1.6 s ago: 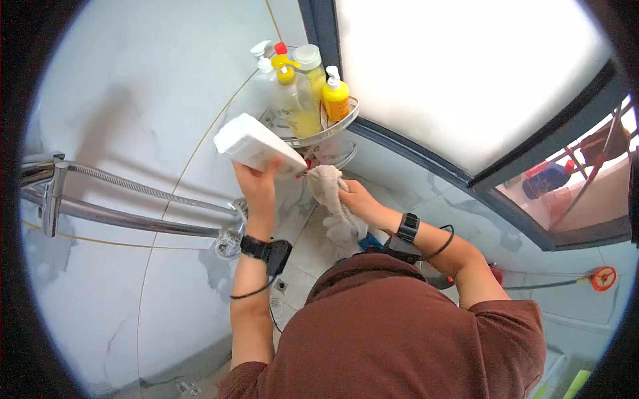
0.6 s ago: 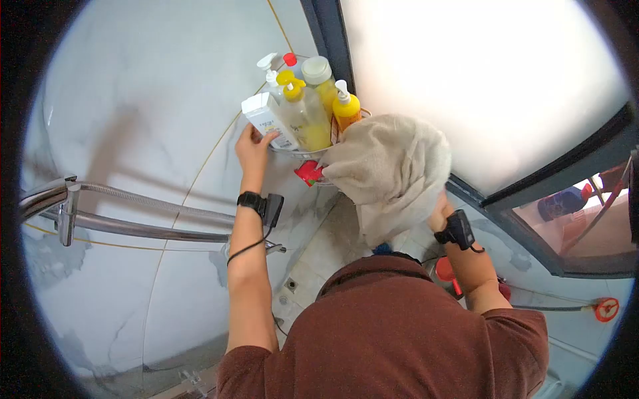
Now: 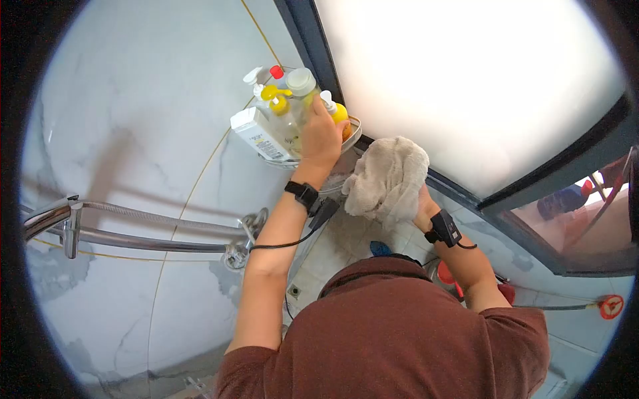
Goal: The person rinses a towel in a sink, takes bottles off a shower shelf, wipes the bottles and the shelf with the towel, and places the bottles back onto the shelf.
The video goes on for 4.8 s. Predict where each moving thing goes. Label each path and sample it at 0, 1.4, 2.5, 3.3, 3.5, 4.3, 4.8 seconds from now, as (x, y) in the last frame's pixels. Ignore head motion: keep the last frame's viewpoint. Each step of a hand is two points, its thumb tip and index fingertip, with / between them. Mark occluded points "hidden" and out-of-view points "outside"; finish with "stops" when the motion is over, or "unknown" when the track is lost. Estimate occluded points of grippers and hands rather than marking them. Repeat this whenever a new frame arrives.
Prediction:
beige towel: (387, 180) (401, 172) (348, 126) (345, 152) (349, 160) (375, 175) (391, 183)
small yellow pump bottle: (337, 118) (373, 186) (305, 164) (312, 162) (312, 158) (358, 123) (337, 112)
left hand: (346, 120)/(322, 99) (383, 190)/(365, 175) (322, 163)/(302, 148) (327, 162)/(310, 145) (325, 159)/(307, 144) (374, 133)/(354, 109) (348, 118)/(331, 98)
right hand: (409, 161)/(388, 157) (398, 170)/(391, 157) (338, 107)/(329, 110) (343, 137)/(346, 135) (336, 146)/(335, 140) (383, 139)/(367, 135) (398, 160)/(377, 163)

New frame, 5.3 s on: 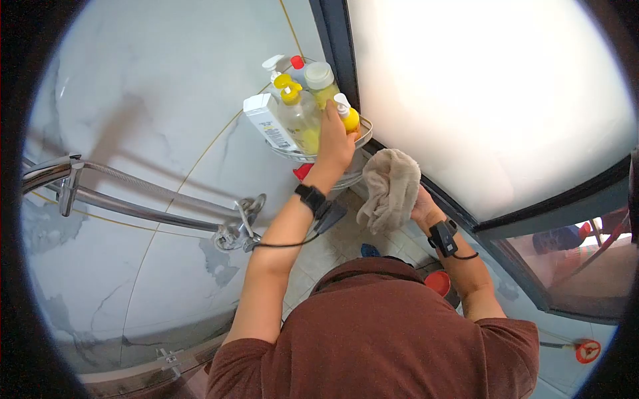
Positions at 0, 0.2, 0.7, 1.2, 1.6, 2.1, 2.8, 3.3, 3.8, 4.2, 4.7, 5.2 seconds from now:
beige towel: (389, 190) (387, 182) (359, 190) (349, 198) (330, 225) (309, 166) (300, 159) (292, 150) (291, 151) (290, 166) (314, 228) (316, 231)
clear bottle with yellow pump: (301, 119) (301, 119) (304, 121) (271, 164) (287, 204) (233, 208) (232, 227) (230, 231) (219, 223) (215, 201) (272, 196) (283, 225)
left hand: (355, 134)/(335, 104) (320, 123)/(282, 96) (302, 95)/(288, 90) (233, 133)/(224, 118) (306, 233)/(260, 166) (239, 216)/(189, 192) (250, 238)/(204, 205) (246, 239)/(203, 206) (235, 231)/(193, 201) (233, 207)/(184, 176) (289, 212)/(247, 166) (299, 239)/(267, 200)
right hand: (400, 171)/(382, 171) (395, 165)/(377, 166) (367, 168)/(351, 169) (351, 183)/(333, 180) (317, 198)/(305, 203) (310, 153)/(309, 145) (296, 138)/(304, 134) (281, 154)/(294, 152) (295, 165)/(297, 155) (293, 178)/(286, 167) (329, 181)/(304, 185) (312, 209)/(300, 218)

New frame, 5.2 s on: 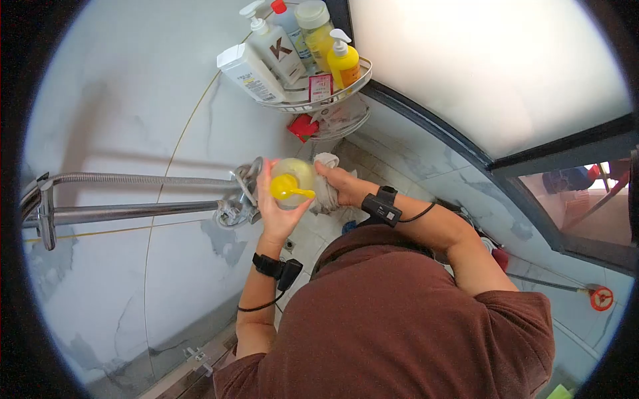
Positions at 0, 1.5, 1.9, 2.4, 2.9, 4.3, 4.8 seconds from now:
beige towel: (324, 186) (381, 160) (382, 154) (382, 155) (388, 148) (373, 146) (354, 134)
clear bottle with yellow pump: (293, 184) (319, 112) (324, 111) (327, 116) stops
white pump bottle with K logo: (277, 52) (277, 52) (277, 52) (277, 52) (277, 52) (263, 34) (296, 125)
left hand: (310, 197)/(268, 159) (340, 115)/(347, 97) (338, 118)/(342, 103) (328, 128)/(332, 107) (327, 148)/(331, 129) (255, 22)/(221, 19) (314, 139)/(285, 101)
right hand: (316, 162)/(304, 174) (399, 168)/(382, 146) (399, 165)/(389, 148) (394, 145)/(380, 139) (395, 132)/(378, 125) (383, 128)/(361, 131) (353, 118)/(329, 123)

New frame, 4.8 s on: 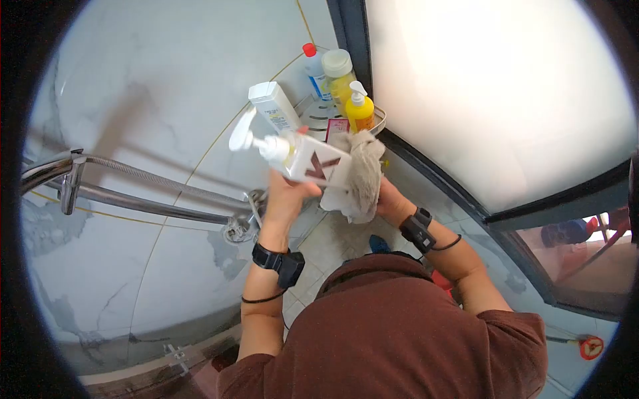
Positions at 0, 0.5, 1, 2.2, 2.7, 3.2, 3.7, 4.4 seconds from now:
beige towel: (359, 178) (342, 170) (329, 192) (307, 137) (309, 136) (317, 137) (317, 140) (294, 187)
white pump bottle with K logo: (310, 162) (314, 194) (326, 233) (281, 204) (270, 193) (266, 207) (266, 204) (258, 175)
left hand: (322, 177)/(303, 141) (330, 204)/(305, 188) (312, 247)/(330, 209) (276, 220)/(276, 181) (262, 204)/(262, 164) (259, 216)/(258, 180) (241, 213)/(257, 179) (240, 170)/(245, 163)
right hand: (360, 163)/(339, 164) (335, 176)/(325, 165) (334, 195)/(317, 174) (307, 88)/(298, 104) (310, 90)/(297, 99) (310, 119)/(315, 119) (317, 126)/(316, 124) (295, 180)/(291, 170)

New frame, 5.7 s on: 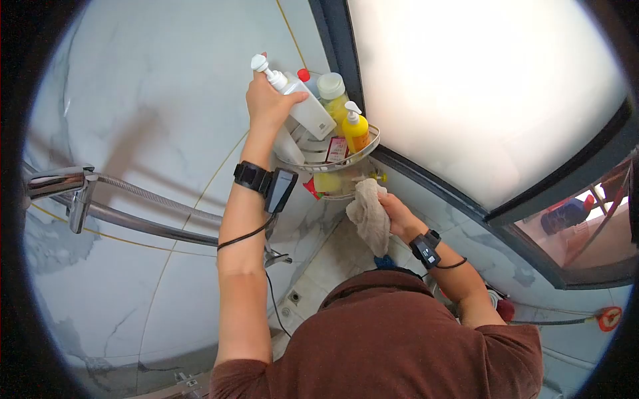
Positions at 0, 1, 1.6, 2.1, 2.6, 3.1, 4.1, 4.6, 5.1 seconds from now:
beige towel: (369, 214) (386, 205) (411, 189) (400, 195) (403, 208) (399, 204) (378, 210) (370, 237) (379, 217)
white pump bottle with K logo: (307, 107) (298, 118) (299, 123) (292, 119) stops
yellow jar with white lid: (334, 99) (334, 99) (334, 99) (334, 96) (335, 98) (303, 84) (358, 216) (352, 201) (316, 134)
left hand: (304, 94)/(265, 58) (293, 93)/(291, 85) (281, 83)/(283, 61) (346, 114)/(316, 100) (344, 107)/(331, 100) (325, 83)/(303, 77) (357, 226)/(357, 208) (361, 217)/(363, 196) (331, 149)/(307, 133)
right hand: (372, 190)/(360, 193) (391, 190)/(380, 187) (435, 173)/(412, 165) (426, 191)/(406, 182) (419, 188)/(403, 186) (413, 189)/(397, 185) (381, 190)/(368, 190) (363, 203)/(347, 210) (380, 199)/(367, 197)

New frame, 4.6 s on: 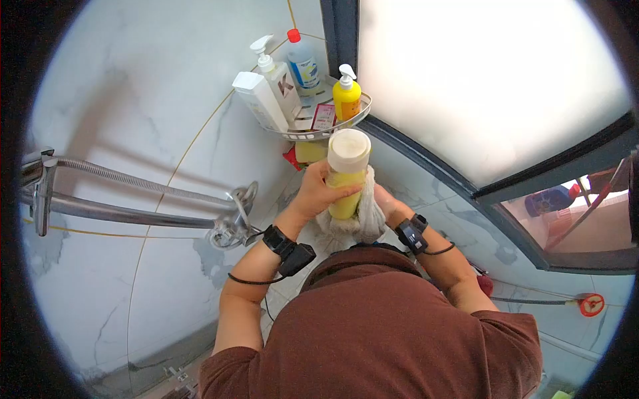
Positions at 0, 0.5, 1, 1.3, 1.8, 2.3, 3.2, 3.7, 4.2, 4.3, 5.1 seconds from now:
beige towel: (361, 211) (371, 189) (372, 183) (368, 181) (371, 176) (381, 177) (374, 178) (366, 164) (373, 189) (374, 198) (386, 165)
yellow jar with white lid: (346, 173) (308, 97) (297, 94) (294, 87) (298, 94) stops
red-capped bottle with blue label: (303, 64) (303, 64) (303, 64) (303, 64) (305, 63) (304, 67) (289, 20) (299, 28) (346, 124) (345, 125) (350, 197)
left hand: (357, 189)/(358, 166) (324, 114)/(297, 96) (310, 104)/(283, 88) (307, 93)/(271, 69) (298, 42)/(300, 24) (294, 45)/(295, 38) outside outside (360, 146)/(343, 71) (362, 185)/(353, 116) (367, 216)/(353, 181)
right hand: (355, 175)/(337, 182) (373, 170)/(359, 168) (374, 162)/(359, 163) (369, 157)/(355, 160) (371, 155)/(358, 158) (381, 155)/(370, 160) (378, 156)/(363, 158) (381, 143)/(359, 143) (376, 152)/(346, 150) (379, 154)/(348, 153) (380, 158)/(375, 141)

